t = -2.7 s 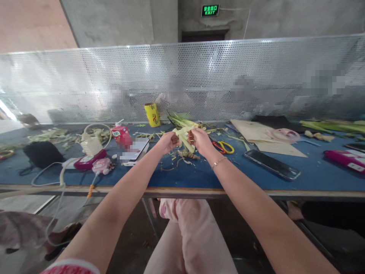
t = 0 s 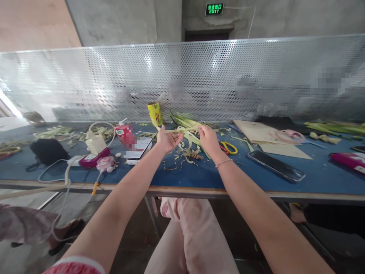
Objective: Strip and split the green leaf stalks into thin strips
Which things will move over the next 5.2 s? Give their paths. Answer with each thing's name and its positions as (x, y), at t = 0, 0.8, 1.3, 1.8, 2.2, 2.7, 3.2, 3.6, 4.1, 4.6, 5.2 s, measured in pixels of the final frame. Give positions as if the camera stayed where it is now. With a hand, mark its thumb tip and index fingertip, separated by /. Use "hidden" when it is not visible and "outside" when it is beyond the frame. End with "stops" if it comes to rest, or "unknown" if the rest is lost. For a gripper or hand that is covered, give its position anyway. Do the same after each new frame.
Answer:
pale green leaf strip bundle: (187, 135) (178, 138) (180, 140) (177, 140) (178, 138) (188, 138) stops
left hand: (164, 125)/(178, 128) (176, 125)/(179, 131) (180, 133)/(181, 137) (175, 130)/(175, 138) (179, 135)/(179, 137) (188, 131)/(187, 133) (186, 133)/(184, 134) (184, 131)/(183, 134) (191, 131)/(188, 136) (188, 135)/(185, 135) (186, 135)/(184, 135)
right hand: (199, 128)/(194, 129) (181, 145)/(182, 143) (185, 145)/(181, 134) (179, 155)/(172, 148) (176, 151)/(174, 153) (189, 128)/(189, 138) (193, 126)/(193, 136) (189, 132)/(191, 131) (189, 132)/(194, 131) (190, 131)/(193, 132) (194, 131)/(191, 129)

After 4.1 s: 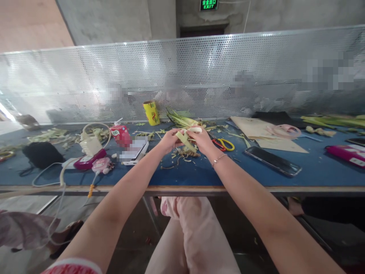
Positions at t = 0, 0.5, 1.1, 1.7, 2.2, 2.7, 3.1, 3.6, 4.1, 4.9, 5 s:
left hand: (187, 130)/(184, 134) (184, 134)/(181, 133) (183, 134)/(180, 133) (188, 139)/(187, 138) (185, 140)/(185, 139) (181, 140)/(184, 137) (181, 137)/(181, 135) (187, 137)/(186, 137) (190, 135)/(189, 135) (191, 134)/(190, 137) (192, 136)/(191, 138)
right hand: (186, 130)/(190, 129) (186, 130)/(190, 130) (190, 129)/(187, 127) (185, 139)/(181, 129) (191, 149)/(184, 146) (186, 147)/(180, 150) (188, 148)/(179, 152) (183, 135)/(186, 142) (184, 130)/(180, 135) (184, 133)/(186, 132) (184, 134)/(187, 131)

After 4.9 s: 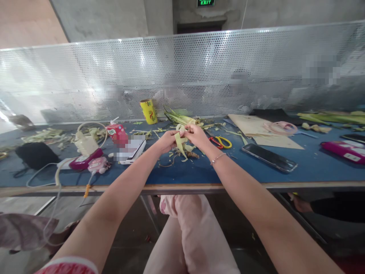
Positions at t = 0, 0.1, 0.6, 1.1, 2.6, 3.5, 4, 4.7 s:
left hand: (187, 132)/(187, 136) (189, 134)/(188, 136) (188, 131)/(185, 137) (185, 130)/(180, 132) (184, 134)/(179, 134) (183, 137)/(182, 136) stops
right hand: (180, 132)/(183, 131) (181, 132)/(184, 130) (182, 132)/(183, 133) (185, 124)/(184, 129) (193, 117)/(191, 113) (190, 118)/(188, 114) (184, 126)/(189, 131) (184, 129)/(186, 132)

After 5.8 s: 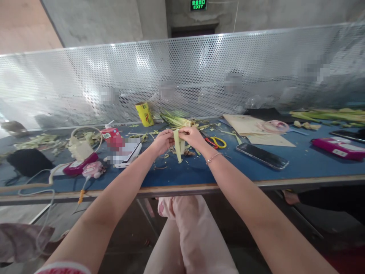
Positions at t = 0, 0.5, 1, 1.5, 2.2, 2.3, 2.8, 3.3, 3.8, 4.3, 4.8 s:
left hand: (176, 132)/(172, 134) (174, 129)/(169, 132) (175, 129)/(171, 133) (167, 125)/(166, 132) (153, 122)/(154, 129) (149, 122)/(151, 129) (167, 123)/(169, 132) (170, 127)/(169, 134) (165, 127)/(165, 133) (172, 127)/(169, 135) (159, 125)/(159, 132)

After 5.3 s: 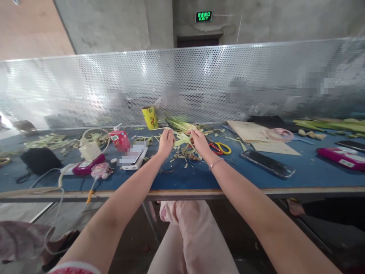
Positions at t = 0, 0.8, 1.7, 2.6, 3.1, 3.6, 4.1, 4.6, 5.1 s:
left hand: (172, 130)/(171, 136) (181, 131)/(180, 142) (173, 128)/(174, 138) (168, 127)/(169, 137) (172, 127)/(171, 137) unknown
right hand: (190, 129)/(187, 135) (188, 130)/(185, 136) (183, 132)/(180, 136) (178, 141)/(179, 139) (175, 142)/(178, 139) (179, 142)/(179, 143) (181, 141)/(182, 142) (178, 134)/(179, 144) (184, 132)/(189, 140)

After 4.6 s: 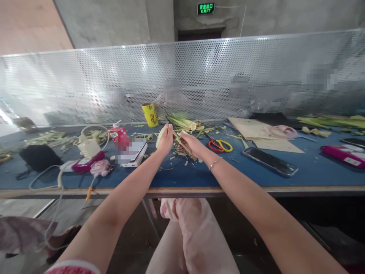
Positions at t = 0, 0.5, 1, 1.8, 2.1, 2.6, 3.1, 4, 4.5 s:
pale green leaf strip bundle: (177, 138) (183, 134) (180, 135) (186, 134) stops
left hand: (173, 124)/(173, 134) (184, 128)/(179, 138) (179, 124)/(174, 136) (185, 130)/(180, 142) (184, 130)/(183, 140) (185, 133)/(184, 141) (182, 135)/(183, 136) (181, 137)/(181, 135) (184, 133)/(181, 136)
right hand: (178, 131)/(179, 141) (184, 129)/(189, 138) (185, 138)/(184, 136) (186, 127)/(188, 136) (186, 126)/(186, 134) (186, 130)/(191, 137) (186, 134)/(187, 133) (184, 136)/(186, 133) (184, 132)/(188, 136)

